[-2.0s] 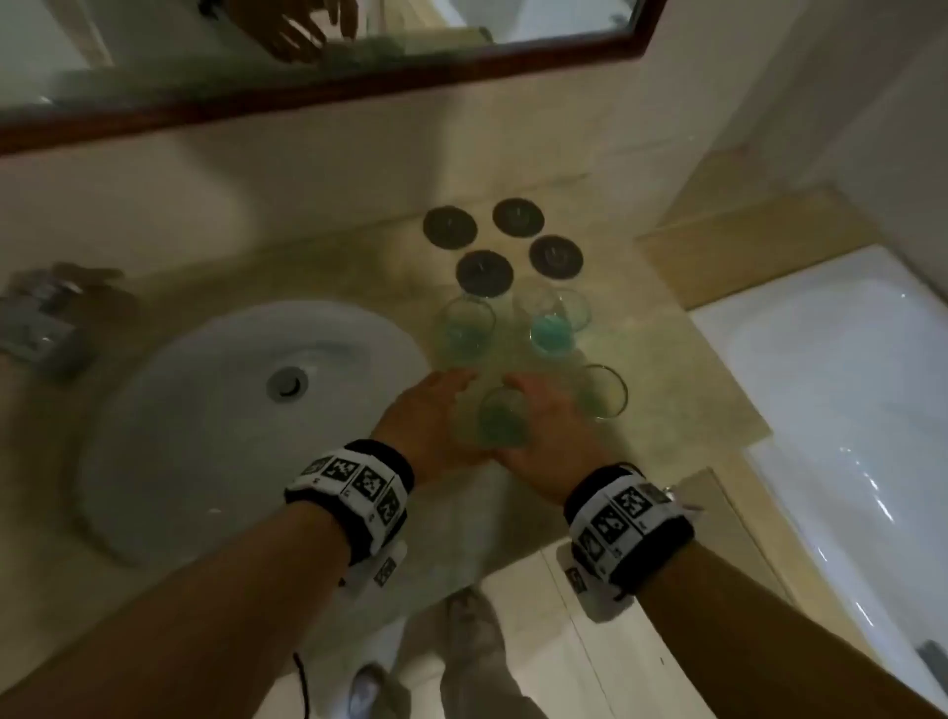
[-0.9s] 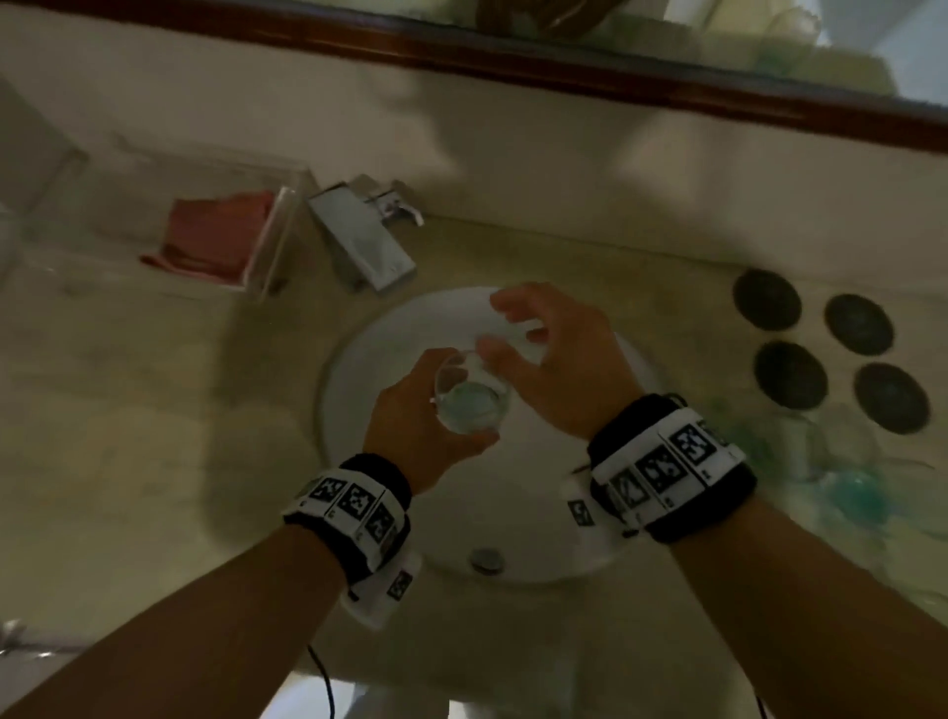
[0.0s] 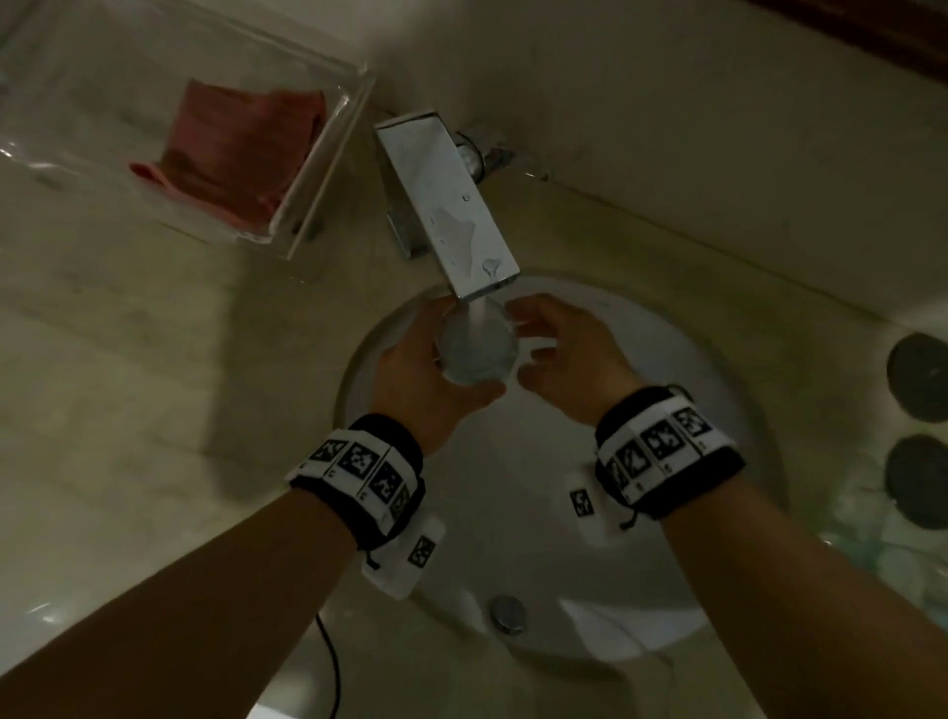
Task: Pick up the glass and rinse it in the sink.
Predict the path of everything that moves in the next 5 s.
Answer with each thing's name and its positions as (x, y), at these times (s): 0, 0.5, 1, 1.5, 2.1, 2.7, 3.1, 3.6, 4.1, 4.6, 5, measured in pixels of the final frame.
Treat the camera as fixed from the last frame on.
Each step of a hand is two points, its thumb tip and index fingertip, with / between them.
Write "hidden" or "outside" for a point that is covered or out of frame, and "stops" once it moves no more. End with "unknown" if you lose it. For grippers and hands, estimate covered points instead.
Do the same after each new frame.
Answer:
clear drinking glass: (477, 344) (484, 344) (487, 400) (474, 365) (474, 368) (477, 336) (478, 335) (485, 386) (479, 401) (492, 409) (764, 589)
left hand: (514, 388)/(467, 312) (501, 391)/(474, 317) (469, 347)/(464, 396) (475, 345)/(463, 347) (493, 372)/(458, 340) (494, 386)/(470, 299) (496, 385)/(468, 298) (503, 372)/(475, 394) (491, 354)/(473, 380) (509, 375)/(491, 384) (741, 653)/(732, 529)
right hand: (518, 373)/(506, 317) (471, 399)/(492, 324) (476, 355)/(483, 401) (474, 356)/(488, 343) (468, 331)/(487, 338) (483, 369)/(499, 307) (483, 374)/(503, 307) (493, 339)/(500, 361) (513, 224)/(558, 166) (513, 323)/(553, 303) (709, 619)/(757, 567)

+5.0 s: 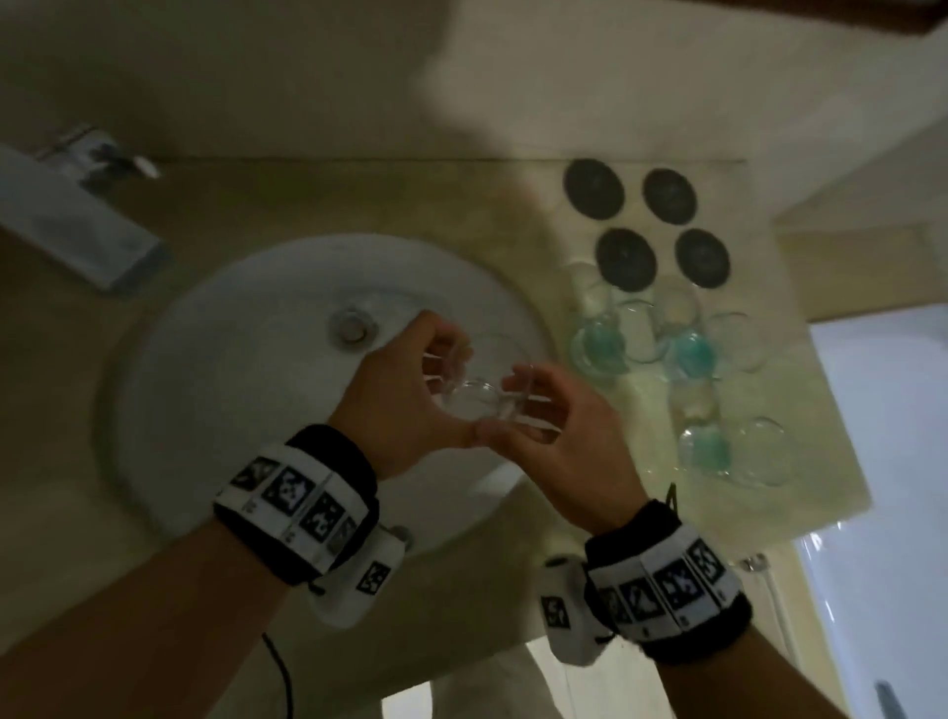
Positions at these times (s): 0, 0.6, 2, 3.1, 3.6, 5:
clear drinking glass: (484, 379) (673, 446) (654, 429) hidden hidden hidden
clear drinking glass: (615, 341) (615, 341) (589, 316) (226, 338) (226, 329) (265, 360)
chrome faucet handle: (121, 160) hidden hidden (80, 153) (111, 149) (111, 149)
left hand: (506, 435)/(469, 356) (684, 494)/(659, 408) (617, 368)/(600, 277) (251, 364)/(166, 319) (245, 357)/(164, 308) (201, 323)/(231, 341)
right hand: (475, 427)/(504, 373) (638, 480)/(663, 427) (623, 350)/(647, 314) (107, 148)/(153, 205) (273, 339)/(216, 287) (198, 312)/(251, 342)

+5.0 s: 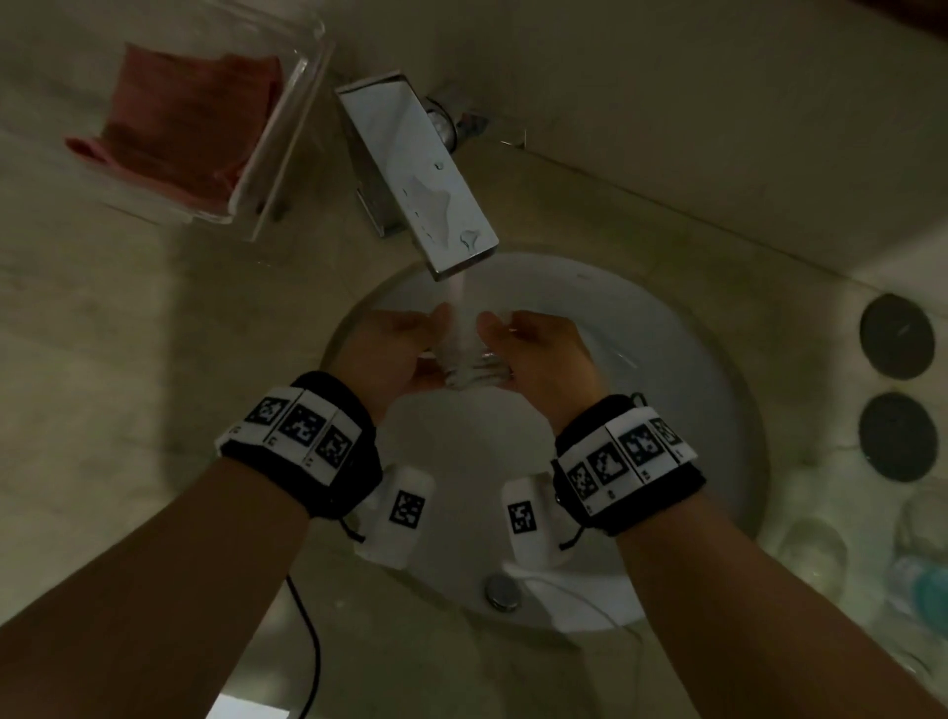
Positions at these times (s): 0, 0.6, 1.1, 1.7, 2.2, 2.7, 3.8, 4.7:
clear drinking glass: (471, 356) (468, 341) (461, 333) (460, 311) (458, 310) (474, 371) (477, 367) outside
left hand: (452, 307)/(464, 333) (481, 324)/(472, 309) (484, 350)/(460, 300) (491, 357)/(461, 276) (492, 354)/(463, 287) (467, 309)/(471, 348) (502, 326)/(479, 341) outside
right hand: (469, 307)/(477, 340) (468, 293)/(467, 309) (487, 292)/(467, 304) (487, 329)/(489, 282) (475, 309)/(488, 273) (476, 294)/(491, 355) (501, 294)/(514, 308) outside

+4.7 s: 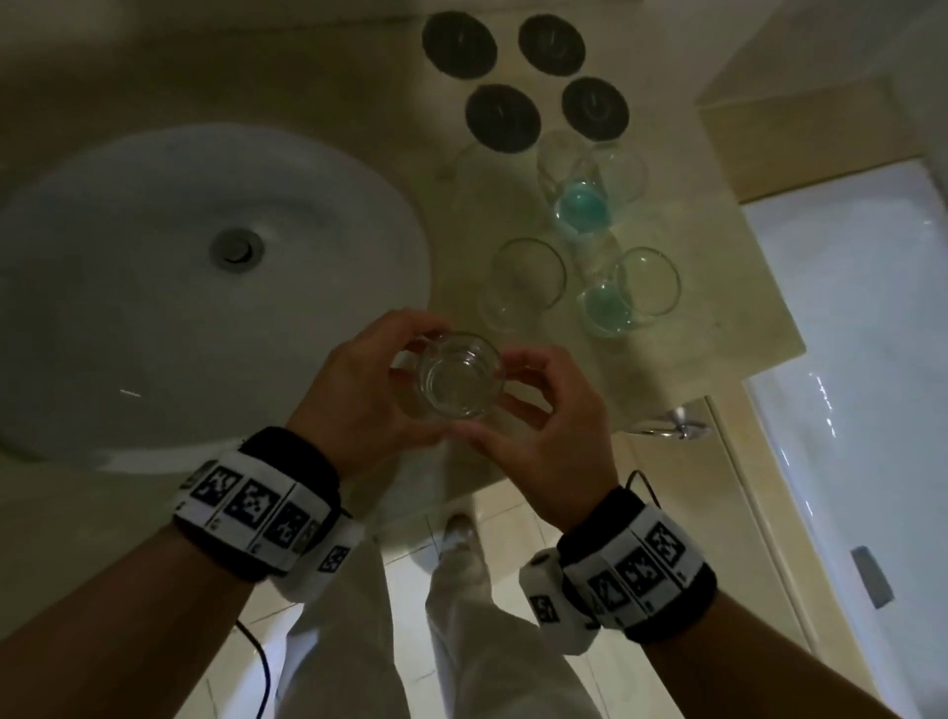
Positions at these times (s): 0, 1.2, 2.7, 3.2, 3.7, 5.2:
clear drinking glass: (633, 292) (624, 283) (44, 228) (61, 234) (67, 228) (80, 246)
left hand: (484, 434)/(454, 333) (635, 315)/(646, 245) (31, 243)/outside (38, 239)/outside (17, 229)/outside outside
right hand: (449, 426)/(499, 360) (617, 310)/(663, 263) outside (59, 262)/(30, 181) (29, 255)/(53, 180) (66, 187)/(67, 206)

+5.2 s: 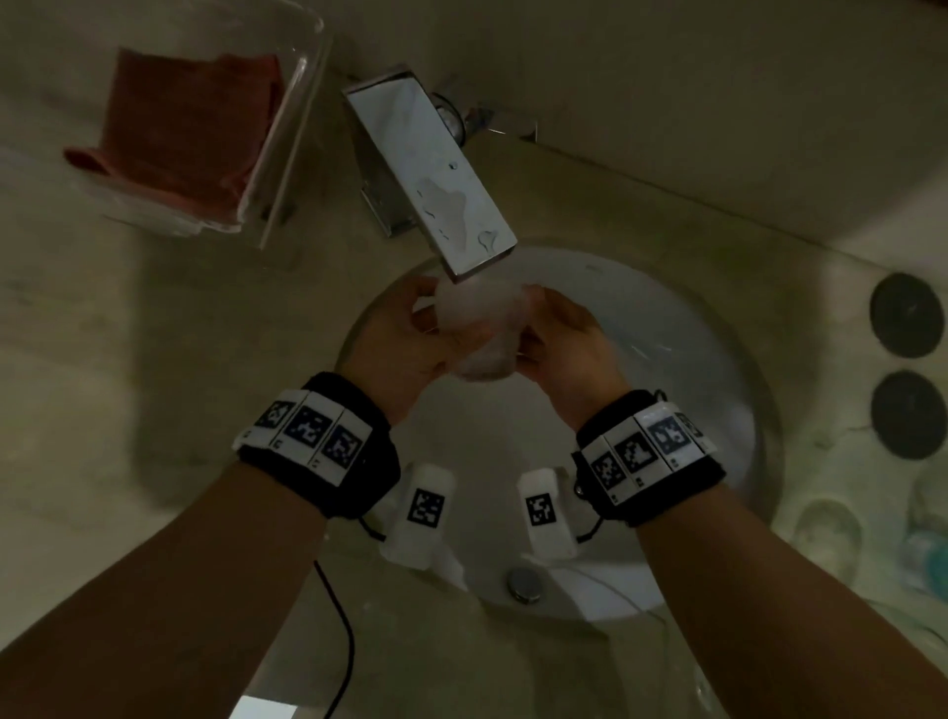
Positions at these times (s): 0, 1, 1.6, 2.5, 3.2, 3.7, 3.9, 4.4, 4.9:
clear drinking glass: (480, 326) (483, 380) (492, 355) outside (938, 694) (936, 669) stops
clear drinking glass: (929, 565) (929, 565) (929, 565) (929, 565) (929, 565) (943, 549) (946, 551) outside (498, 380)
left hand: (497, 329)/(468, 291) (492, 321)/(480, 360) (527, 342)/(495, 332) outside outside outside outside outside (542, 455)/(493, 355)
right hand: (524, 300)/(501, 300) (513, 192)/(544, 123) (515, 260)/(530, 272) outside outside outside outside outside (561, 233)/(558, 227)

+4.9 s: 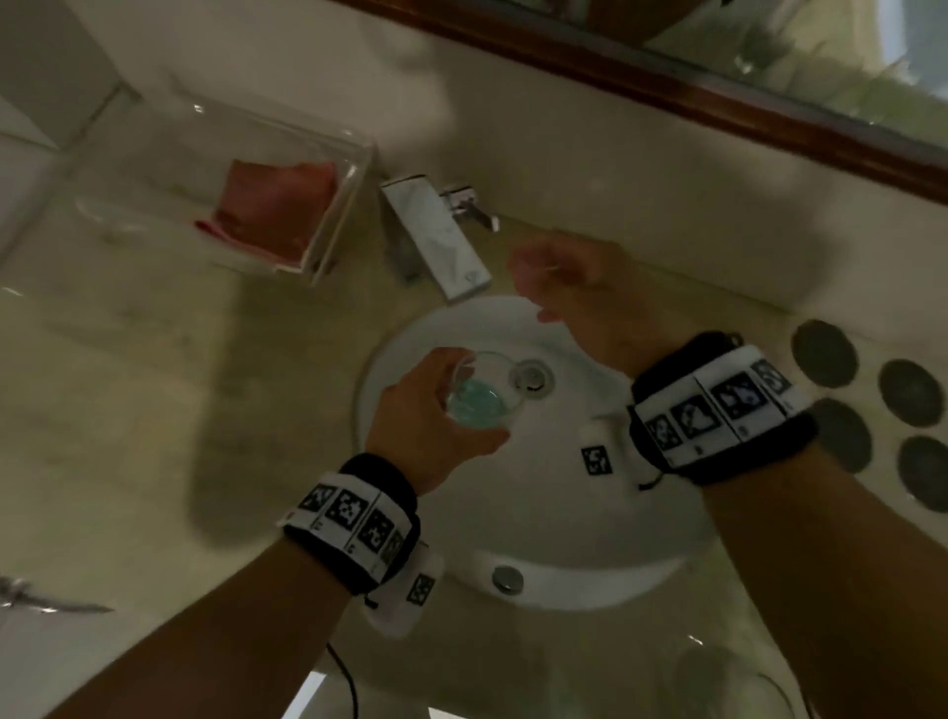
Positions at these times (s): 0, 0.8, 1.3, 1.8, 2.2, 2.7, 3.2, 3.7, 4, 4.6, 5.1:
clear drinking glass: (483, 391) (458, 336) (466, 337) (469, 389) (470, 368) (478, 355) (475, 350) (463, 342) (461, 341) (466, 417) (559, 376)
left hand: (511, 437)/(476, 364) (479, 367)/(452, 309) (479, 363)/(464, 308) (456, 339)/(467, 368) (456, 329)/(454, 332) (466, 320)/(462, 324) (473, 335)/(462, 327) (497, 374)/(463, 314) (489, 376)/(455, 312) (481, 365)/(467, 405) (603, 377)/(561, 353)
right hand: (511, 266)/(509, 262) (496, 370)/(486, 320) (450, 363)/(483, 316) (468, 340)/(477, 372) (462, 337)/(477, 346) (490, 321)/(476, 331) (506, 319)/(481, 335) (496, 331)/(479, 324) (504, 283)/(514, 253) (509, 238)/(496, 215) (584, 337)/(599, 343)

